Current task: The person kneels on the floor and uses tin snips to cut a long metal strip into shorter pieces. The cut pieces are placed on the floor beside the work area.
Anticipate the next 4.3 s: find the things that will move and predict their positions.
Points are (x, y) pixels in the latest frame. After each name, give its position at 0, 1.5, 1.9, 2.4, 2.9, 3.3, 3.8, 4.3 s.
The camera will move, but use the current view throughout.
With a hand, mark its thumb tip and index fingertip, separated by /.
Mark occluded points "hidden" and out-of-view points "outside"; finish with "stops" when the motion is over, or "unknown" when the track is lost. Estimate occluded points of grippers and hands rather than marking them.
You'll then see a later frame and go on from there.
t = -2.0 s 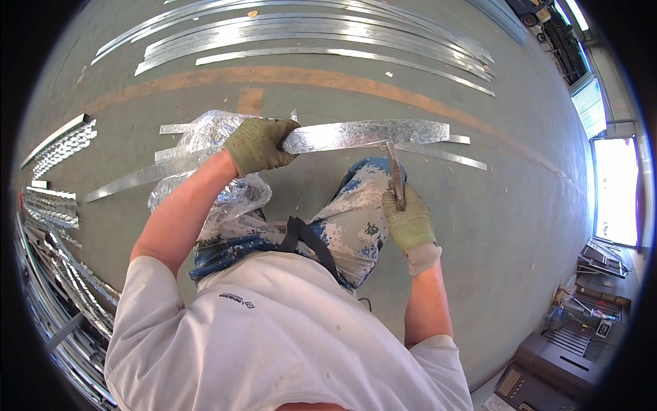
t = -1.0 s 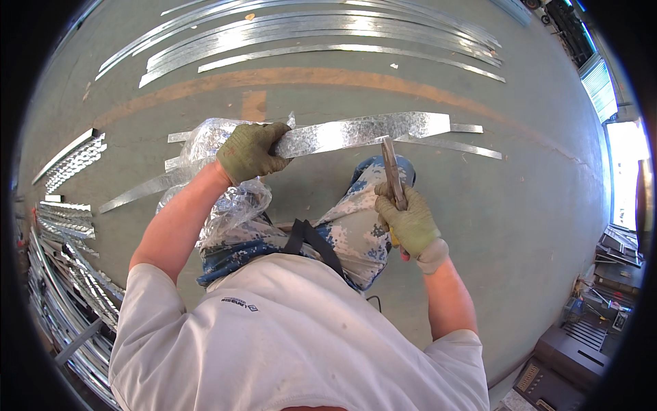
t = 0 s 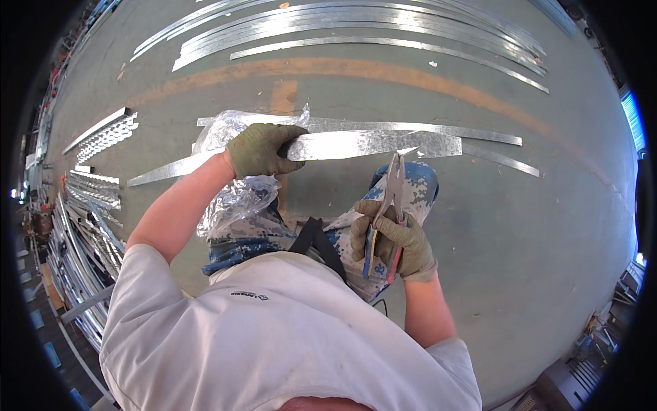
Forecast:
long galvanized metal strip: (306, 147) (268, 149) (264, 151) (265, 152) (265, 149) stops
pliers with red and yellow handles: (390, 209) (365, 195) (361, 196) (340, 209) (330, 212) (333, 220) (343, 209) (345, 201)
left hand: (299, 164)/(304, 134) (308, 156)/(315, 123) (298, 155)/(312, 124) (294, 156)/(306, 128) (301, 153)/(310, 125) (309, 157)/(314, 127) (302, 153)/(310, 119) (301, 154)/(310, 121)
right hand: (382, 222)/(361, 207) (345, 206)/(361, 200) (341, 212)/(345, 206) (321, 221)/(319, 209) (319, 221)/(306, 205) (320, 233)/(322, 206) (323, 235)/(331, 215) (328, 223)/(337, 209)

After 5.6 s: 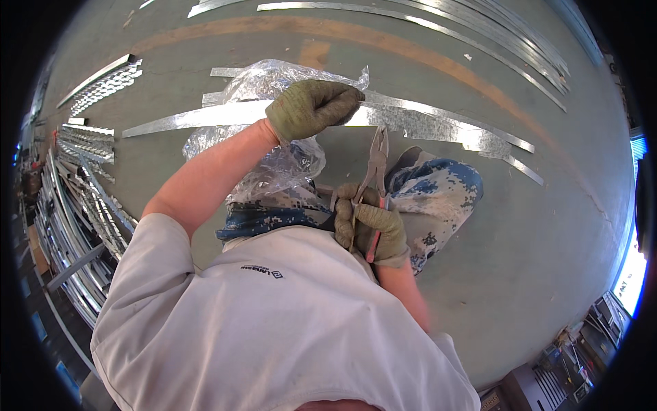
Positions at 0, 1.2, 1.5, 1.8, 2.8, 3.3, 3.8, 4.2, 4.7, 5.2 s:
long galvanized metal strip: (308, 111) (330, 108) (329, 109) (329, 106) (350, 93) (338, 103) (336, 105) (334, 105) (331, 105) (336, 110)
pliers with red and yellow handles: (373, 185) (372, 185) (372, 186) (370, 186) (414, 183) (404, 180) (402, 173) (404, 172) (403, 169) (386, 181)
left hand: (355, 100)/(356, 106) (316, 122)/(325, 90) (317, 122)/(324, 91) (309, 121)/(316, 84) (370, 117)/(382, 73) (372, 125)/(385, 86) (371, 124)/(385, 87) (371, 124)/(383, 88) (371, 122)/(383, 85) (355, 123)/(378, 90)
right hand: (359, 208)/(340, 190) (371, 188)/(341, 186) (368, 194)/(340, 187) (363, 195)/(336, 183) (395, 196)/(389, 179) (384, 192)/(390, 185) (383, 187)/(388, 185) (384, 183)/(390, 179) (383, 181)/(389, 175) (369, 199)/(361, 187)

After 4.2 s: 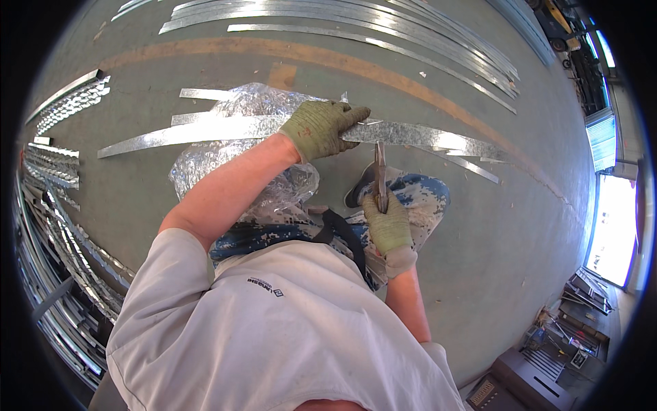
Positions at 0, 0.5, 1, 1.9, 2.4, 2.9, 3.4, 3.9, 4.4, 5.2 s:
long galvanized metal strip: (318, 127) (316, 128) (322, 133) (322, 127) (325, 128) (325, 128) (323, 128) (320, 131) (320, 131) (319, 114)
pliers with red and yellow handles: (381, 185) (379, 182) (370, 193) (377, 198) (367, 189) (368, 184) (365, 183) (359, 192) (362, 192) (368, 192)
left hand: (353, 144)/(362, 112) (352, 142)/(363, 109) (338, 144)/(359, 114) (316, 142)/(327, 107) (321, 139)/(330, 106) (320, 139)/(332, 106) (321, 139)/(332, 107) (316, 140)/(330, 108) (304, 141)/(326, 111) (292, 120)/(301, 94)
right hand: (365, 196)/(368, 193) (362, 195)/(366, 189) (357, 210)/(347, 201) (369, 209)/(351, 194) (351, 200)/(353, 196) (351, 196)/(356, 193) (348, 191)/(351, 191) (341, 202)/(336, 197) (366, 212)/(334, 204) (367, 207)/(337, 193)

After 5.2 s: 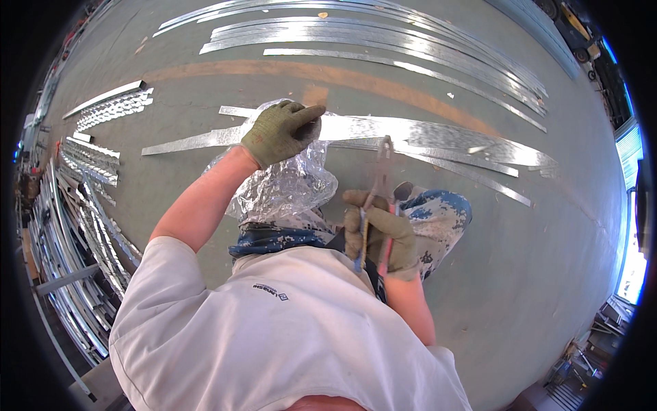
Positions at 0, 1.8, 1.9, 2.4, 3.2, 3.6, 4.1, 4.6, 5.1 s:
long galvanized metal strip: (339, 127) (359, 140) (359, 140) (360, 139) (359, 139) stops
pliers with red and yellow handles: (379, 197) (413, 199) (414, 199) (413, 196) (413, 197) (402, 203) (399, 211) (397, 197) (400, 196)
left hand: (314, 132)/(322, 109) (333, 146)/(345, 126) (334, 146)/(346, 125) (333, 146)/(346, 125) (333, 144)/(345, 123) (328, 143)/(337, 128) (331, 143)/(341, 127) (335, 146)/(346, 124) (335, 148)/(348, 124)
right hand: (376, 211)/(350, 199) (395, 208)/(399, 208) (396, 209)/(401, 208) (397, 203)/(405, 201) (396, 210)/(396, 207) (391, 221)/(374, 213) (389, 222)/(375, 211) (380, 208)/(386, 201) (383, 205)/(390, 200)

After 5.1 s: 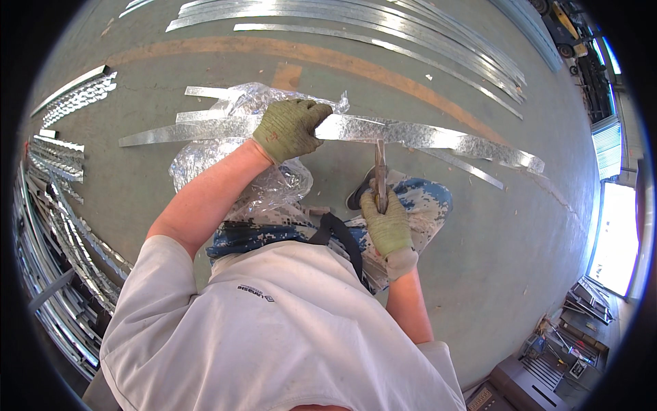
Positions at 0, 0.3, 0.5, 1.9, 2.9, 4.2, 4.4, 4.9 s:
long galvanized metal strip: (335, 127) (332, 129) (331, 130) (324, 120) (322, 122) (317, 127) stops
pliers with red and yellow handles: (381, 185) (376, 186) (374, 190) (415, 198) (372, 182) (364, 187) stops
left hand: (313, 135)/(328, 109) (311, 137)/(326, 112) (309, 138)/(323, 114) (297, 128)/(303, 106) (294, 131)/(292, 117) (289, 134)/(294, 114) stops
right hand: (364, 195)/(370, 188) (355, 200)/(356, 196) (354, 208)/(352, 203) (410, 209)/(386, 185) (356, 195)/(360, 195) (347, 200)/(344, 195) (346, 206)/(337, 199) (354, 205)/(330, 193)

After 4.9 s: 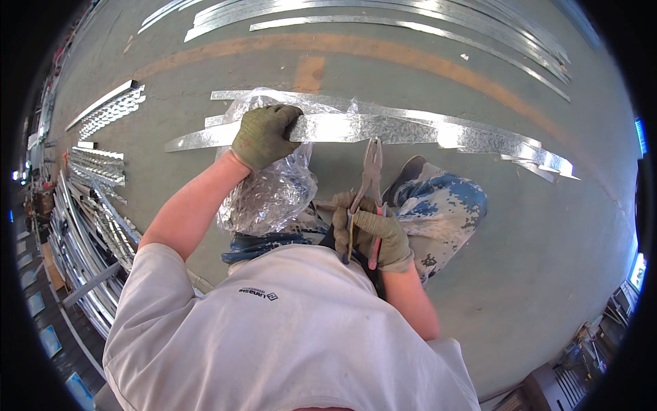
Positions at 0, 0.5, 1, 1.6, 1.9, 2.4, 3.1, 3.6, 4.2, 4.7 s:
pliers with red and yellow handles: (369, 193) (369, 191) (372, 179) (371, 175) (363, 182) (353, 190) (358, 199) (399, 214) (385, 210) (366, 186)
left hand: (295, 134)/(299, 115) (305, 129)/(300, 118) (309, 131)/(304, 115) (310, 132)/(304, 116) (304, 134)/(303, 114) (298, 135)/(298, 120) (314, 134)/(313, 111) (297, 134)/(303, 97) (301, 133)/(298, 124) (305, 134)/(303, 119)
right hand: (358, 214)/(337, 199) (349, 204)/(352, 198) (351, 194)/(360, 187) (351, 187)/(356, 185) (343, 197)/(343, 191) (352, 213)/(322, 200) (358, 207)/(335, 189) (398, 234)/(370, 207) (369, 218)/(364, 206) (348, 201)/(355, 201)

